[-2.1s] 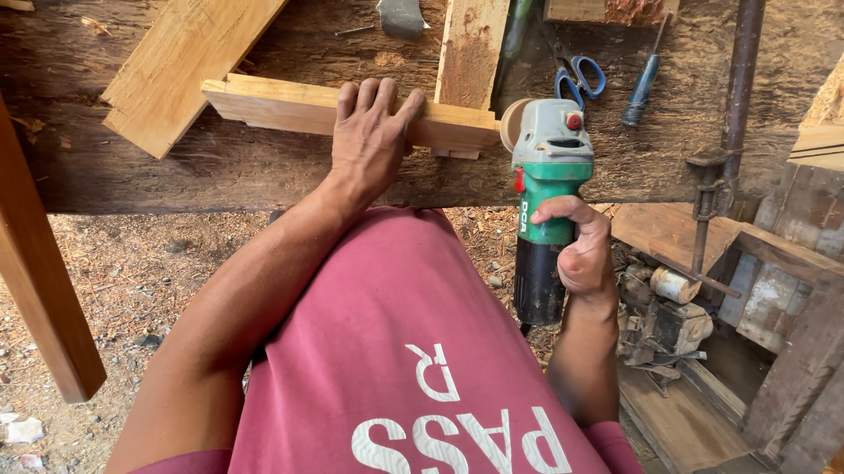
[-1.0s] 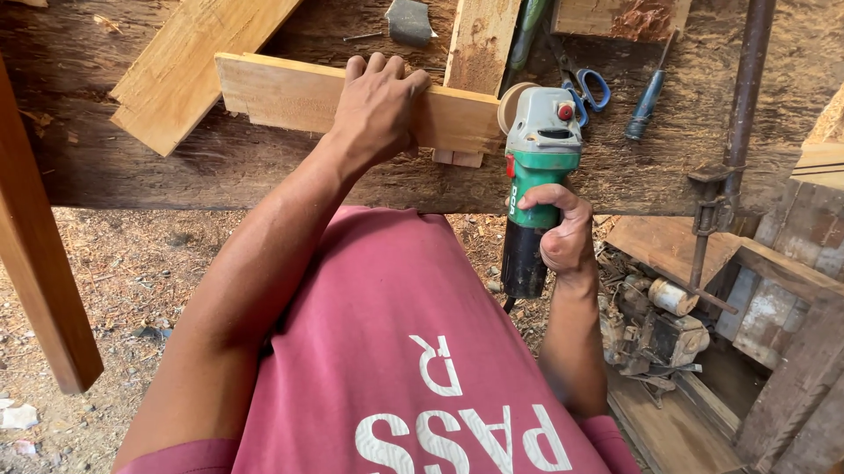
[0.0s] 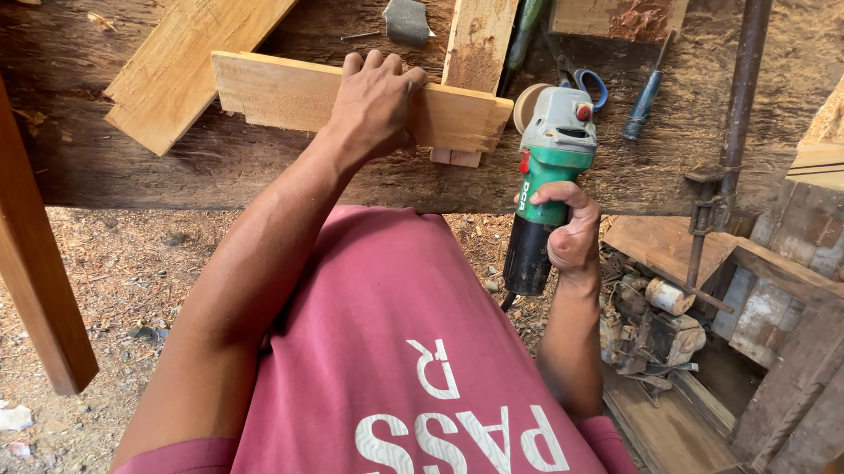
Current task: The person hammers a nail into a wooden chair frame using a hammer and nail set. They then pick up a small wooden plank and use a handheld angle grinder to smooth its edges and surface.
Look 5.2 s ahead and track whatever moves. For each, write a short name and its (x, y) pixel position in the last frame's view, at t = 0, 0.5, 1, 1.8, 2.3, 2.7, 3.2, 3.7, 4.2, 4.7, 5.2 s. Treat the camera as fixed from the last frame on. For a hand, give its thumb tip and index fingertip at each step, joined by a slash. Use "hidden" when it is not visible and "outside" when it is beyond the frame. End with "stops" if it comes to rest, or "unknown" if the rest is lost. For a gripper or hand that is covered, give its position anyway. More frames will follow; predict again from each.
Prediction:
small wooden plank with tenon ends: (360, 101) (362, 104) (359, 109) (364, 134) (361, 135) (363, 135) (361, 133) (360, 130) (364, 136) stops
green and grey angle grinder: (547, 183) (557, 189) (553, 202) (543, 223) (537, 218) (535, 221) (543, 219) (545, 216) (550, 218) (533, 222) (533, 223)
left hand: (406, 137)/(415, 85) (410, 142)/(417, 87) (401, 136)/(420, 94) (409, 138)/(435, 101) stops
right hand: (557, 241)/(538, 204) (567, 251)/(547, 213) (568, 266)/(542, 225) (562, 287)/(530, 246) (557, 281)/(525, 243) (555, 282)/(523, 244) (562, 284)/(529, 241) (563, 284)/(533, 240) (566, 281)/(538, 239) (553, 280)/(523, 242) (552, 283)/(522, 245)

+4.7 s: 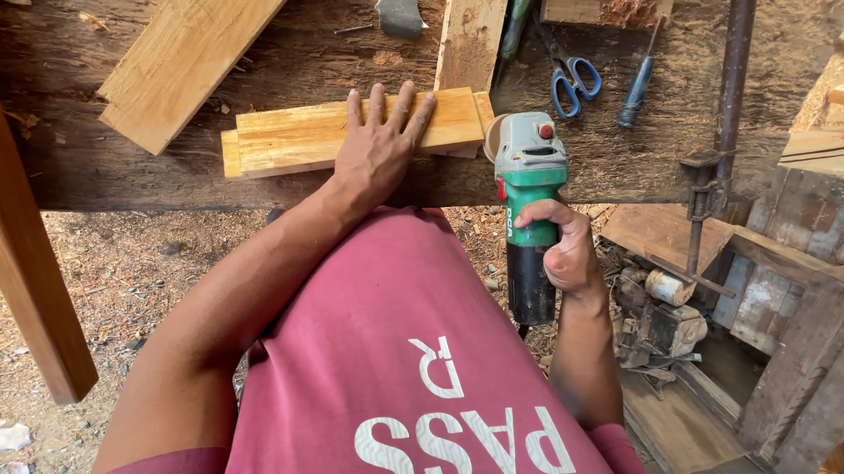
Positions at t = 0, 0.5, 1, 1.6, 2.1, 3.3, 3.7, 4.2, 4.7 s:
small wooden plank with tenon ends: (359, 132) (358, 130) (356, 129) (361, 140) (349, 91) (354, 131) stops
green and grey angle grinder: (531, 205) (532, 206) (539, 204) (568, 210) (571, 205) (549, 186) (542, 184) (543, 181) (534, 182)
left hand: (401, 139)/(430, 95) (400, 138)/(429, 91) (400, 139)/(430, 90) (392, 174)/(407, 96) (353, 45)/(318, 89) (377, 161)/(384, 116) stops
right hand: (554, 261)/(521, 227) (553, 264)/(521, 230) (562, 266)/(530, 227) (576, 275)/(548, 225) (575, 269)/(546, 225) (559, 251)/(529, 215) (553, 250)/(521, 213) (553, 248)/(522, 210) (540, 244)/(517, 210)

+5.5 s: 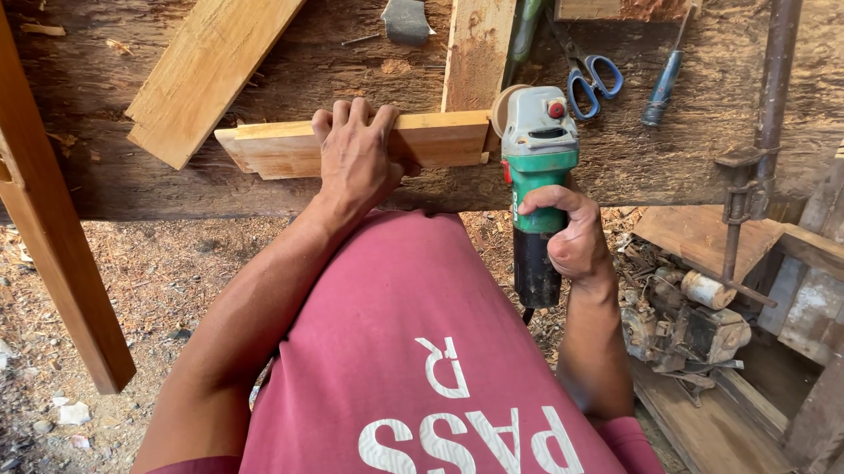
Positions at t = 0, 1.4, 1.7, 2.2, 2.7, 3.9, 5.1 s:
green and grey angle grinder: (537, 190) (542, 192) (528, 190) (541, 186) (529, 187) (536, 196) (554, 190)
left hand: (391, 167)/(394, 125) (387, 163)/(390, 124) (389, 164)/(392, 123) (391, 163)/(390, 123) (418, 174)/(386, 120) (382, 170)/(390, 133) (395, 144)/(388, 124)
right hand: (546, 261)/(521, 220) (545, 260)/(522, 219) (529, 252)/(510, 218) (541, 248)/(525, 213) (537, 237)/(519, 214) (547, 266)/(521, 224) (555, 257)/(532, 208)

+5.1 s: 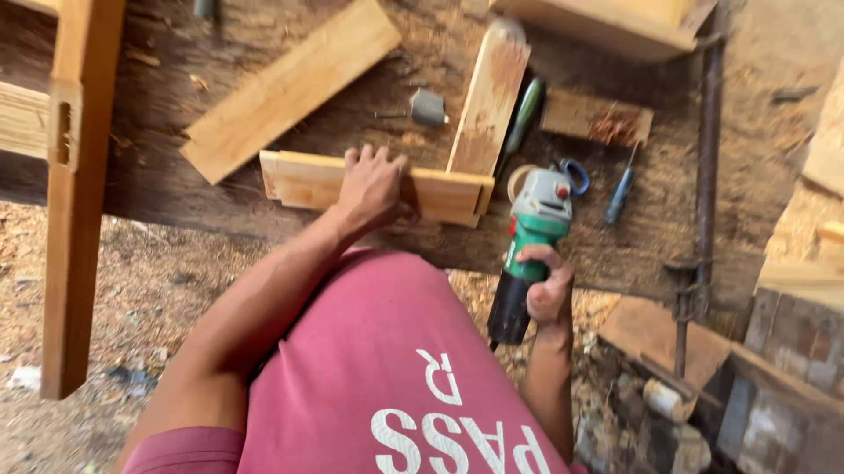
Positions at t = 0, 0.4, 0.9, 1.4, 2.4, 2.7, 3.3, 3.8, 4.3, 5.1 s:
small wooden plank with tenon ends: (377, 187) (379, 183) (368, 168) stops
green and grey angle grinder: (531, 248) (559, 263) (537, 267) (526, 272) (520, 268) (520, 269) (520, 269) (531, 269) (517, 268) (527, 267)
left hand: (404, 194)/(401, 177) (417, 188)/(443, 168) (418, 199)/(442, 162) (407, 186)/(447, 159) (418, 183)/(447, 152) (422, 183)/(446, 154) (419, 182)/(447, 154) (415, 185)/(446, 154) (417, 184)/(445, 156) (425, 178)/(448, 150)
right hand: (528, 301)/(512, 262) (552, 327)/(537, 281) (541, 327)/(523, 294) (534, 333)/(512, 299) (536, 317)/(511, 291) (534, 316)/(511, 291) (534, 316)/(511, 293) (543, 326)/(522, 290) (529, 313)/(510, 290) (530, 305)/(520, 288)

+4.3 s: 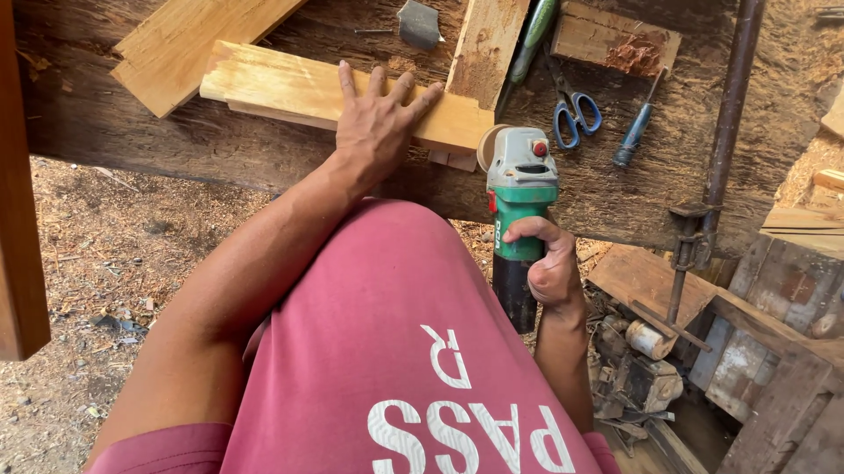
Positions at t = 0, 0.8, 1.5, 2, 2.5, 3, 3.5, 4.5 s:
green and grey angle grinder: (520, 217) (531, 216) (527, 214) (547, 213) (531, 209) (539, 209) (520, 215) (526, 212)
left hand: (406, 119)/(439, 85) (416, 111)/(443, 77) (416, 100)/(443, 77) (414, 104)/(442, 75) (405, 99)/(441, 78) (410, 97)/(441, 77) (399, 111)/(438, 81) (403, 97)/(444, 74)
right hand: (530, 267)/(511, 242) (533, 259)/(522, 241) (532, 257)/(519, 239) (559, 276)/(539, 234) (536, 258)/(522, 234) (540, 255)/(529, 233) (534, 267)/(510, 238) (543, 275)/(516, 235)

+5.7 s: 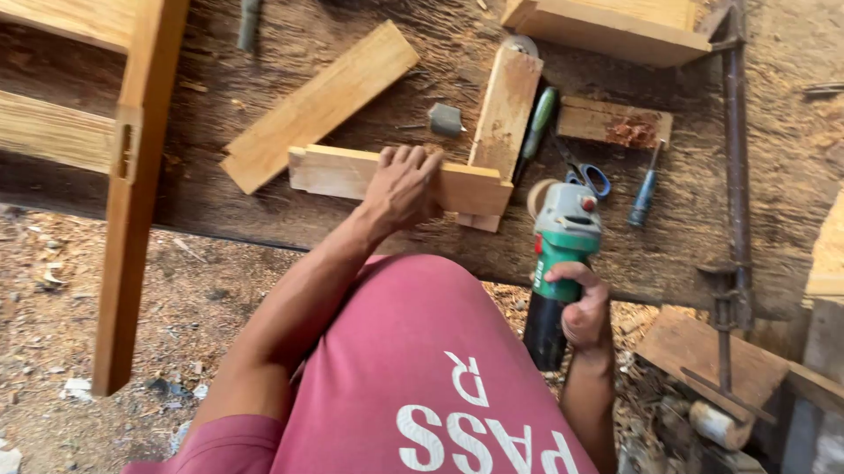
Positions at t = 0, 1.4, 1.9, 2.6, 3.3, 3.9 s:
green and grey angle grinder: (561, 263) (537, 244) stops
left hand: (425, 203)/(441, 158) (433, 205)/(438, 167) (426, 205)/(436, 167) (430, 207)/(436, 165) (439, 216)/(437, 163) (436, 212)/(437, 175)
right hand: (566, 322)/(546, 282) (545, 300)/(526, 268) (544, 293)/(526, 260) (535, 291)/(522, 264) (530, 293)/(519, 263) (546, 299)/(526, 265)

